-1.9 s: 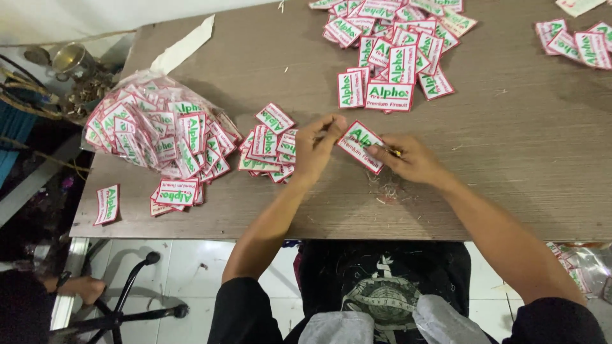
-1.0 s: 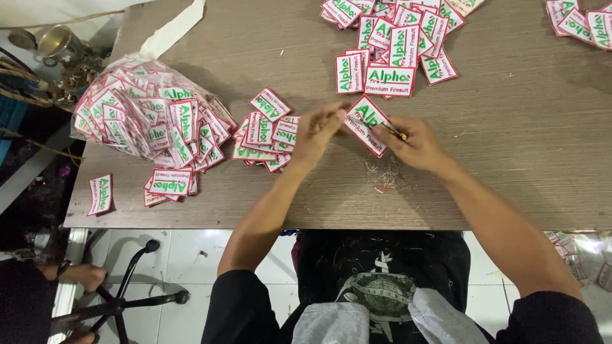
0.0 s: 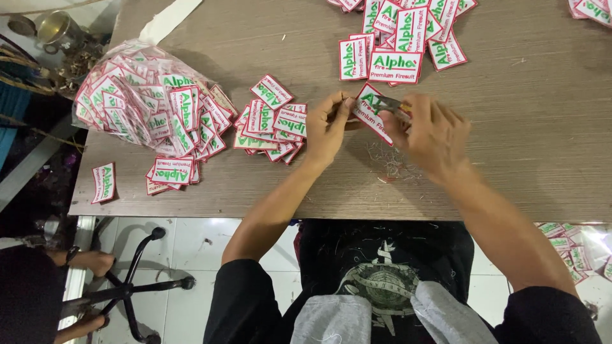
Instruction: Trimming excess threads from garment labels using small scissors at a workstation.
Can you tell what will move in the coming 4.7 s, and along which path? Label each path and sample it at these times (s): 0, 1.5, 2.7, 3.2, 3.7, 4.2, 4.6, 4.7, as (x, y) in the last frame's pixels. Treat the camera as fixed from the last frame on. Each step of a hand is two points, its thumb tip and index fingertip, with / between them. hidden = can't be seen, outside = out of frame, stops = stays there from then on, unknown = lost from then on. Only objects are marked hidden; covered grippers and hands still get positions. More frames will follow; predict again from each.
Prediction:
red-bordered Alpha label: (379, 113) (377, 112) (377, 112) (371, 134) (361, 106) (353, 105) stops
yellow-handled thread snips: (399, 108) (408, 107) (414, 103) (409, 107) (405, 113) (407, 111) (403, 116) (403, 118)
left hand: (350, 100)/(354, 96) (367, 115)/(365, 108) (366, 118)/(367, 112) (326, 86)/(331, 76) (355, 110)/(361, 109) (359, 119)/(363, 120) (363, 120)/(366, 122) (366, 122)/(371, 124)
right hand: (384, 113)/(408, 105) (389, 102)/(394, 111) (387, 115)/(401, 98) (389, 113)/(392, 119) (391, 113)/(404, 115) (392, 116)/(409, 116) (389, 119)/(408, 115) (385, 123)/(406, 115)

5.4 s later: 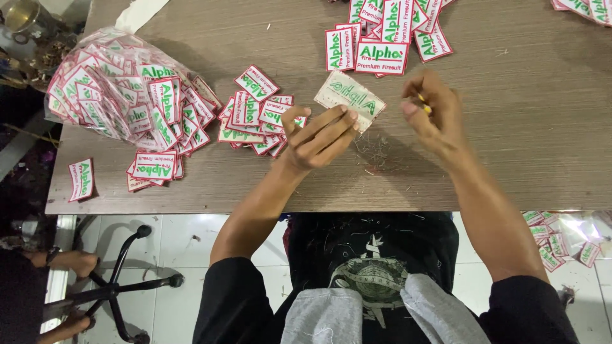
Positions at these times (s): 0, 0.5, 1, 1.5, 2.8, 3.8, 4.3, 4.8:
red-bordered Alpha label: (349, 100) (347, 102) (361, 112) (373, 110) (374, 111) (412, 161) (395, 170) (344, 178)
yellow-handled thread snips: (423, 103) (401, 107) (402, 100) (411, 91) (411, 92) (470, 144) (455, 164) (384, 206)
left hand: (354, 123)/(357, 128) (356, 126)/(357, 132) (372, 138)/(372, 145) (356, 131)/(360, 127) (371, 147)/(374, 123) (356, 182)/(372, 178) (354, 168)/(359, 169) (351, 172)/(360, 157)
right hand: (403, 100)/(403, 94) (386, 110)/(402, 111) (376, 114)/(383, 108) (380, 99)/(384, 104) (387, 95)/(391, 110) (444, 139)/(437, 148) (420, 165)/(429, 173) (366, 201)/(366, 216)

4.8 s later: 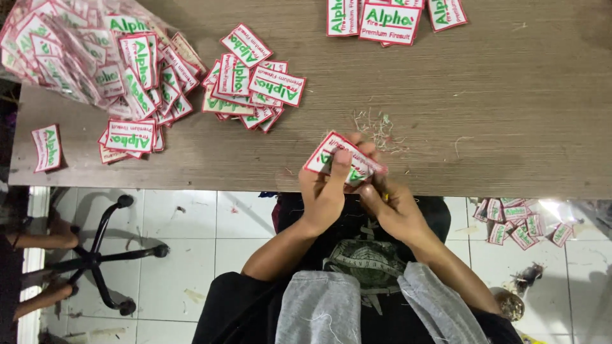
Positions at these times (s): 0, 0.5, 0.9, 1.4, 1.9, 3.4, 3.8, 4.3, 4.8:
red-bordered Alpha label: (342, 161) (356, 191) (364, 195) (364, 195) (365, 196) (378, 199) (379, 200) (386, 204) (382, 197)
yellow-handled thread snips: (382, 191) (437, 179) (446, 163) (430, 195) (429, 193) (414, 184) (410, 183) (425, 177) (433, 179)
left hand: (352, 155)/(362, 138) (376, 186)/(366, 192) (386, 191)/(372, 195) (388, 188)/(379, 193) (389, 191)/(383, 192) (390, 186)/(398, 184) (394, 186)/(400, 186) (396, 191)/(402, 189) (388, 187)/(372, 204)
right hand: (364, 186)/(362, 201) (413, 192)/(406, 164) (416, 159)/(415, 169) (414, 189)/(412, 205) (412, 186)/(416, 205) (413, 179)/(413, 190) (409, 178)/(409, 191) (424, 172)/(415, 180) (432, 182)/(431, 193)

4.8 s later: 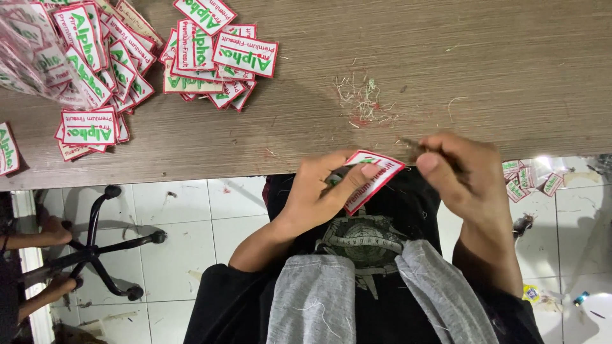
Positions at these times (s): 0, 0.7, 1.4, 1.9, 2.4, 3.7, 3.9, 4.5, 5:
red-bordered Alpha label: (368, 178) (366, 175) (368, 177) (370, 178) (370, 180) (365, 186) (365, 185) (364, 176) (376, 129)
yellow-handled thread snips: (424, 152) (429, 165) (431, 166) (429, 164) (429, 163) (418, 168) (419, 170) (421, 169) (443, 140)
left hand: (374, 166)/(358, 185) (371, 165)/(378, 157) (374, 167)/(380, 160) (375, 168)/(383, 162) (378, 170)/(385, 161) (377, 172)/(364, 189) (376, 175)/(367, 190) (372, 166)/(378, 160) (371, 163)/(361, 136)
right hand: (423, 155)/(423, 167) (418, 164)/(432, 177) (421, 164)/(433, 172) (414, 167)/(428, 175) (414, 167)/(426, 169) (408, 175)/(427, 166) (408, 173)/(429, 163) (398, 165)/(401, 167) (408, 133)/(412, 136)

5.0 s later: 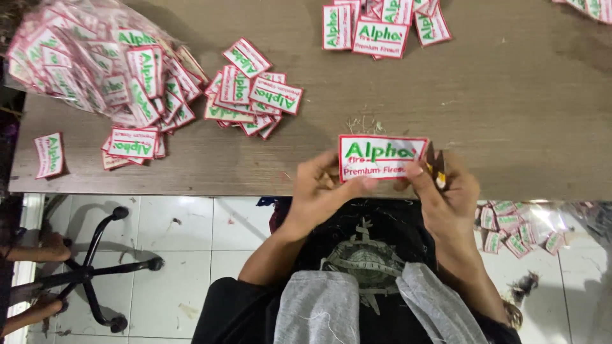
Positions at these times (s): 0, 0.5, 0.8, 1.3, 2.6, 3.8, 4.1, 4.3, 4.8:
red-bordered Alpha label: (382, 158) (406, 133) (368, 151) (362, 158) (373, 166) (359, 199) (358, 202) (359, 202) (367, 208)
yellow-handled thread snips: (437, 170) (456, 160) (413, 176) (416, 169) (436, 175) (402, 181) (397, 180) (407, 184) (406, 181)
left hand: (378, 183)/(370, 161) (305, 139)/(309, 116) (352, 167)/(352, 162) (342, 154)/(349, 164) (294, 134)/(286, 100) (355, 178)/(344, 197) (354, 181)/(348, 199) (354, 180)/(342, 201) (363, 189)/(350, 210)
right hand: (408, 163)/(412, 166) (427, 151)/(423, 162) (385, 166)/(382, 177) (397, 170)/(396, 189) (403, 165)/(400, 172) (392, 191)/(414, 175) (384, 193)/(406, 174) (397, 191)/(417, 179) (390, 190)/(411, 177)

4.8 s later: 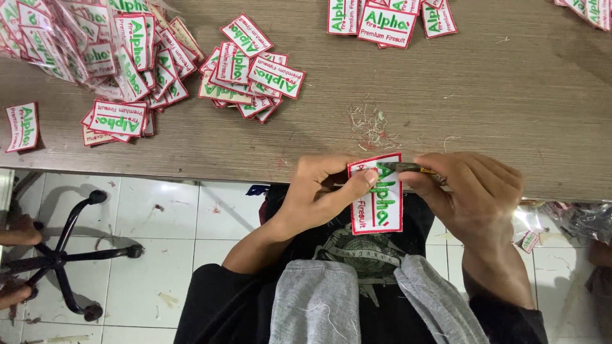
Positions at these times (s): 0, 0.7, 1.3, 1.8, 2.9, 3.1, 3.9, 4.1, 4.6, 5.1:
red-bordered Alpha label: (376, 194) (377, 189) (387, 191) (387, 175) (368, 191) (368, 192) (370, 189) (367, 192) (367, 185) (368, 186)
yellow-handled thread snips: (415, 168) (422, 166) (433, 181) (444, 164) (419, 165) (423, 169) (429, 179) (423, 180) (438, 178) (437, 179)
left hand: (374, 173)/(357, 196) (373, 166)/(378, 164) (391, 190)/(386, 166) (378, 166)/(380, 160) (377, 173)/(384, 167) (377, 174)/(384, 174) (379, 168)/(385, 169) (376, 168)/(384, 171) (379, 164)/(385, 169) (381, 175)/(388, 137)
right hand: (399, 177)/(420, 165) (428, 176)/(407, 163) (404, 176)/(406, 188) (412, 158)/(403, 178) (406, 172)/(429, 159) (408, 175)/(434, 167) (409, 182)/(441, 171) (403, 189)/(437, 174) (411, 183)/(440, 169) (421, 185)/(441, 174)

